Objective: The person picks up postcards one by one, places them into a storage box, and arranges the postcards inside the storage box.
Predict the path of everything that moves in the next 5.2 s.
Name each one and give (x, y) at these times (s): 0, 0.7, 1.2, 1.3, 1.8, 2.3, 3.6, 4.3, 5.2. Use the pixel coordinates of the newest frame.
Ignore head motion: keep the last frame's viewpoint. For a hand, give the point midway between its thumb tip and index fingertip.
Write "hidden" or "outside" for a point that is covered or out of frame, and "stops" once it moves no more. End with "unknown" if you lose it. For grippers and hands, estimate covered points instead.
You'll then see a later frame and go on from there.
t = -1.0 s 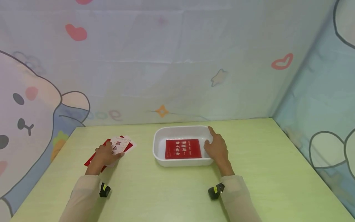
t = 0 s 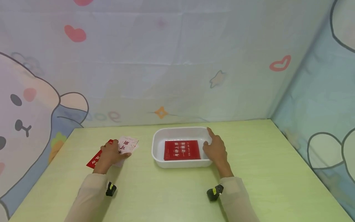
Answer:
pale pink postcard with red lettering: (123, 150) (128, 150) (133, 151) (134, 151) (138, 151) (140, 151) (137, 142) (145, 140) (154, 140)
left hand: (133, 146) (138, 146) (143, 145) (144, 146) (147, 146) (150, 144) (143, 133) (152, 130) (160, 130)

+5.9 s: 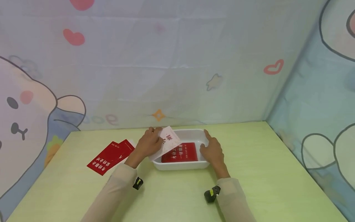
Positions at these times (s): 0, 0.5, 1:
pale pink postcard with red lettering: (163, 144) (172, 146) (178, 148)
left hand: (167, 132) (176, 132) (182, 134)

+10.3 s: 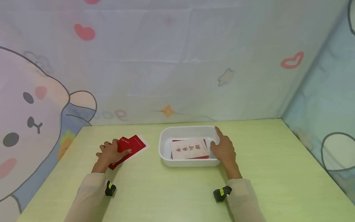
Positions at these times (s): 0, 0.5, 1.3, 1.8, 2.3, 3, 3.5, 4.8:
red postcard with white lettering: (117, 153) (118, 153) (118, 153) (119, 152) (120, 151) (128, 150) (133, 148) (145, 145)
left hand: (132, 143) (133, 144) (133, 144) (133, 142) (134, 140) (140, 137) (144, 133) (157, 130)

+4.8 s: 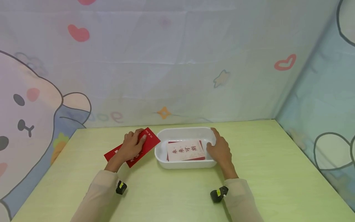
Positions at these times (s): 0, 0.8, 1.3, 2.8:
red postcard with white lettering: (140, 147) (150, 147) (157, 145) (180, 143)
left hand: (152, 131) (161, 131) (167, 129) (184, 131)

